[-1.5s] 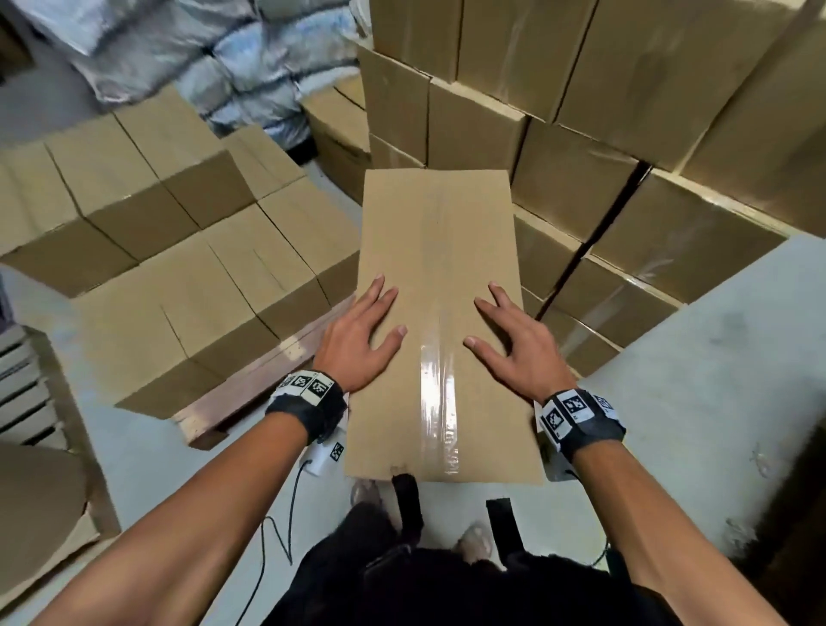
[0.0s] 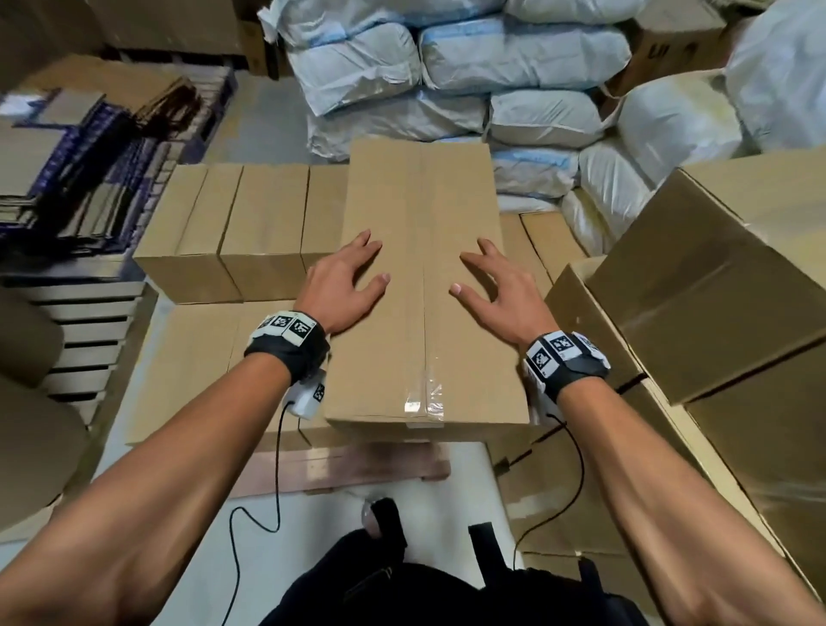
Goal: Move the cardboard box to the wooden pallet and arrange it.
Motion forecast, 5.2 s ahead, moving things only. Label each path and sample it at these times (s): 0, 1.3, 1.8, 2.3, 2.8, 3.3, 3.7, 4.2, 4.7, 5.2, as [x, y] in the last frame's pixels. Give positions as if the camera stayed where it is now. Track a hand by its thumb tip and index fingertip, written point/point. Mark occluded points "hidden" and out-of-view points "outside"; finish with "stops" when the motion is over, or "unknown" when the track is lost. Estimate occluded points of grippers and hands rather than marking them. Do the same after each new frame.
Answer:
taped brown cardboard box: [423, 284] [429, 265] [430, 285] [412, 298] [408, 289] [406, 263] [405, 250] [405, 245] stops
left hand: [384, 275]/[377, 240] [394, 194]/[387, 179] [416, 212]/[409, 200] [408, 250]/[398, 233] [402, 283]/[390, 251] [396, 278]/[389, 244] [380, 262]/[379, 236] [378, 256]/[378, 235] [382, 253]/[380, 235] [387, 257]/[378, 239]
right hand: [456, 286]/[465, 256] [440, 195]/[442, 182] [449, 213]/[451, 203] [434, 258]/[433, 239] [436, 299]/[434, 263] [437, 278]/[432, 253] [434, 265]/[430, 243] [432, 261]/[428, 240] [433, 260]/[427, 241] [428, 260]/[422, 236]

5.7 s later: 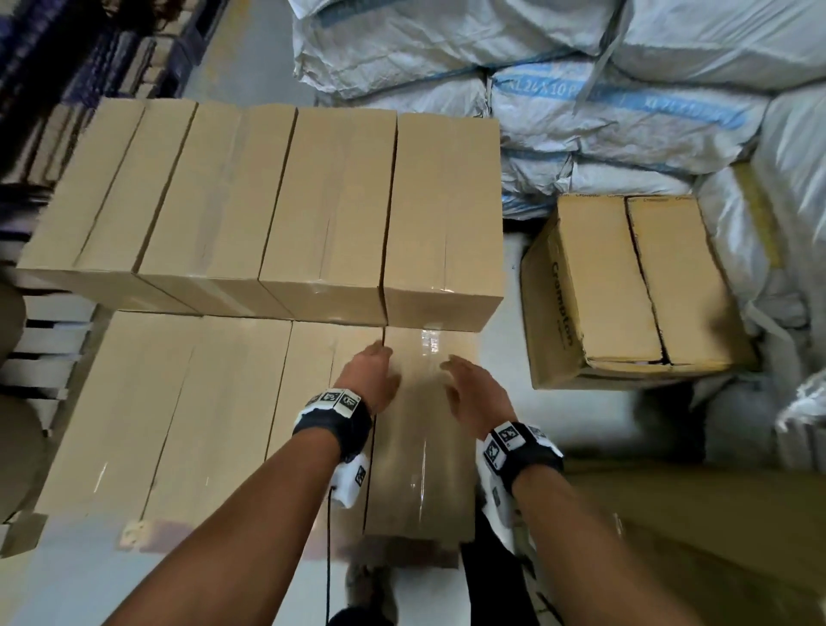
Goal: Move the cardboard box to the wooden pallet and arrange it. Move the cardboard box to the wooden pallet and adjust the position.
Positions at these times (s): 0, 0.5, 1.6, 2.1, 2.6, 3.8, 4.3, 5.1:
left hand: [394, 375]/[389, 351] outside outside unknown
right hand: [452, 389]/[442, 366] outside outside unknown

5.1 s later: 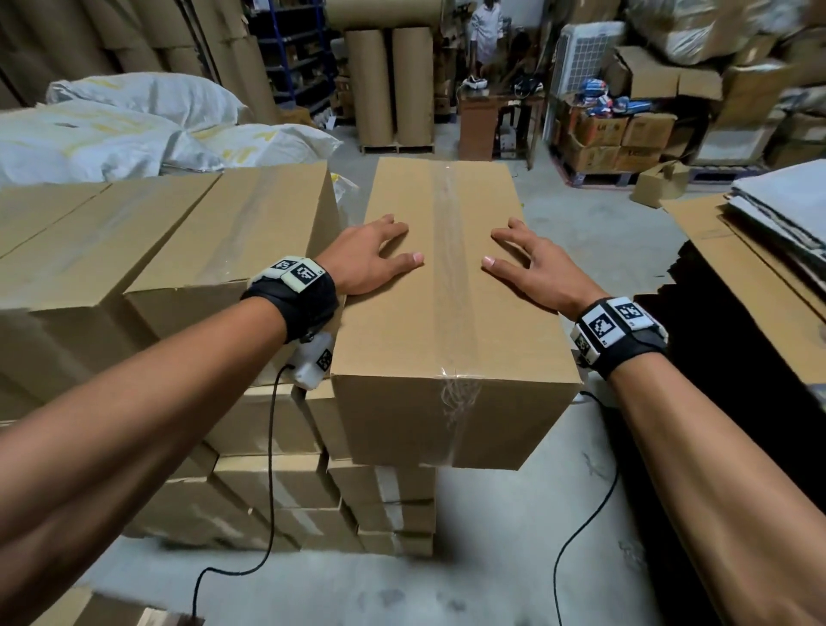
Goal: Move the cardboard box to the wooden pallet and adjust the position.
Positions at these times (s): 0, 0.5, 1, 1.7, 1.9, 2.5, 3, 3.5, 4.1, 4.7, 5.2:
taped brown cardboard box: [452, 303] [482, 505] outside outside outside outside outside outside outside outside outside
left hand: [421, 256]/[403, 224] [422, 495]/[400, 407] outside outside outside outside outside outside outside outside outside
right hand: [483, 263]/[492, 233] [537, 519]/[551, 428] outside outside outside outside outside outside outside outside outside

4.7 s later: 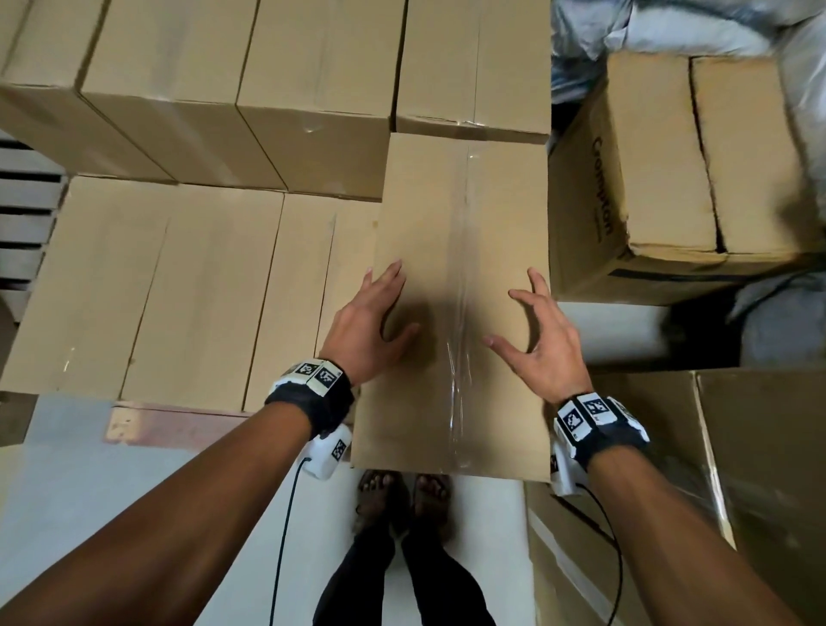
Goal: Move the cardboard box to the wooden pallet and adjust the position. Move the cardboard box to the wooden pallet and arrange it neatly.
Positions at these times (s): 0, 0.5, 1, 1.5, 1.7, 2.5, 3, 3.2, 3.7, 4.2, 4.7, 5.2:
taped brown cardboard box: [458, 303] [459, 293] [455, 289] [459, 279] [461, 276] [463, 271] [459, 273] [452, 283] stops
left hand: [413, 327]/[400, 272] [417, 314]/[402, 259] [408, 316]/[395, 257] [410, 311]/[395, 253] [404, 329]/[392, 262] [372, 420]/[379, 359] [368, 445]/[376, 399] [365, 515]/[373, 463] outside outside outside unknown
right hand: [488, 339]/[511, 296] [487, 326]/[512, 283] [481, 326]/[506, 282] [490, 319]/[508, 278] [492, 325]/[511, 281] [494, 428]/[503, 380] [490, 455]/[491, 415] [495, 543]/[487, 508] outside outside outside unknown

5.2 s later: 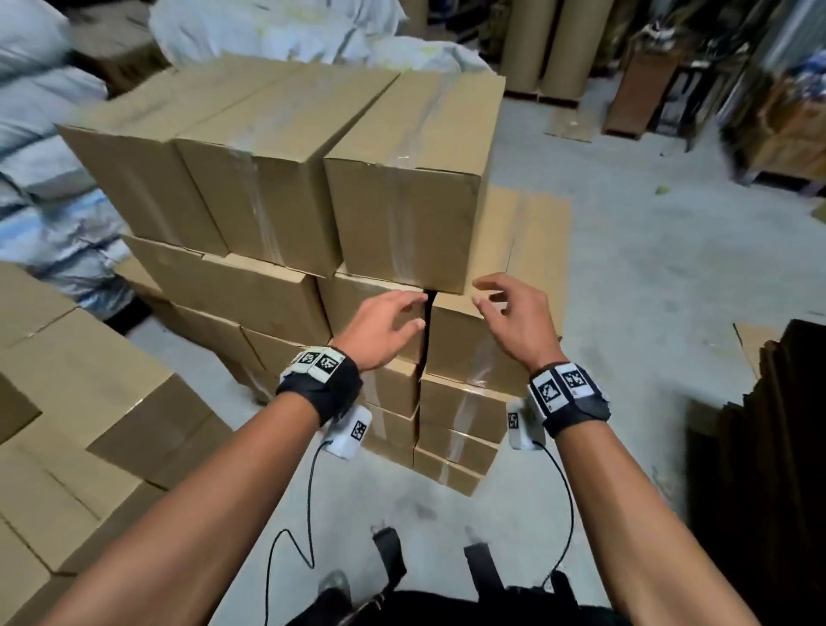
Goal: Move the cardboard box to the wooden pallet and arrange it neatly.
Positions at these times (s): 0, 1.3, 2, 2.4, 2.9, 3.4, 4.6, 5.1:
taped brown cardboard box: [416, 174] [425, 172] [444, 167] [449, 166] [443, 170] [448, 179] [370, 490] outside
left hand: [422, 320]/[426, 296] [407, 131]/[404, 109] [422, 112]/[421, 96] [445, 95]/[444, 79] [444, 102]/[439, 86] [434, 109]/[430, 85] [301, 527]/[277, 417] outside
right hand: [476, 295]/[473, 283] [456, 118]/[470, 115] [494, 121]/[498, 112] [505, 123]/[511, 115] [501, 121]/[508, 108] [506, 121]/[521, 103] [430, 448]/[431, 375] outside/[212, 580]

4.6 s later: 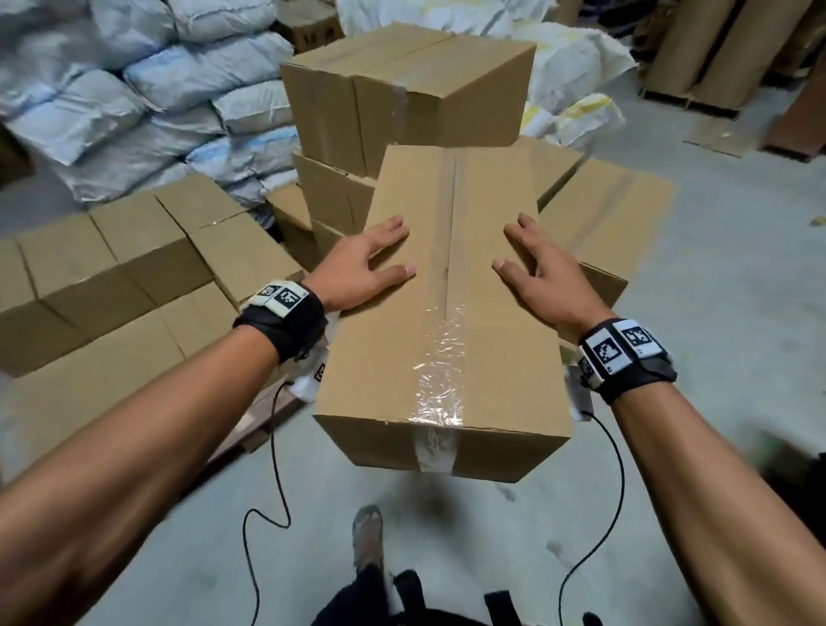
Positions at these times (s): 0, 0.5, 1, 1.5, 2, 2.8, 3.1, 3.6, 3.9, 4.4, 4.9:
taped brown cardboard box: [447, 303] [317, 402] [195, 374] [147, 319] [133, 265] [167, 280] stops
left hand: [413, 269]/[406, 227] [269, 383]/[256, 345] [143, 365]/[128, 339] [102, 315]/[92, 297] [102, 270]/[91, 258] [152, 292]/[142, 286] [163, 303]/[150, 295] [179, 333]/[154, 316] [186, 336]/[161, 316] [180, 332]/[159, 311] [170, 331]/[163, 316]
right hand: [496, 262]/[508, 226] [347, 355]/[343, 323] [209, 328]/[205, 302] [158, 284]/[158, 266] [146, 246]/[145, 234] [178, 271]/[179, 260] [189, 278]/[186, 266] [217, 318]/[222, 283] [232, 320]/[226, 286] [235, 312]/[223, 288] [241, 306]/[221, 291]

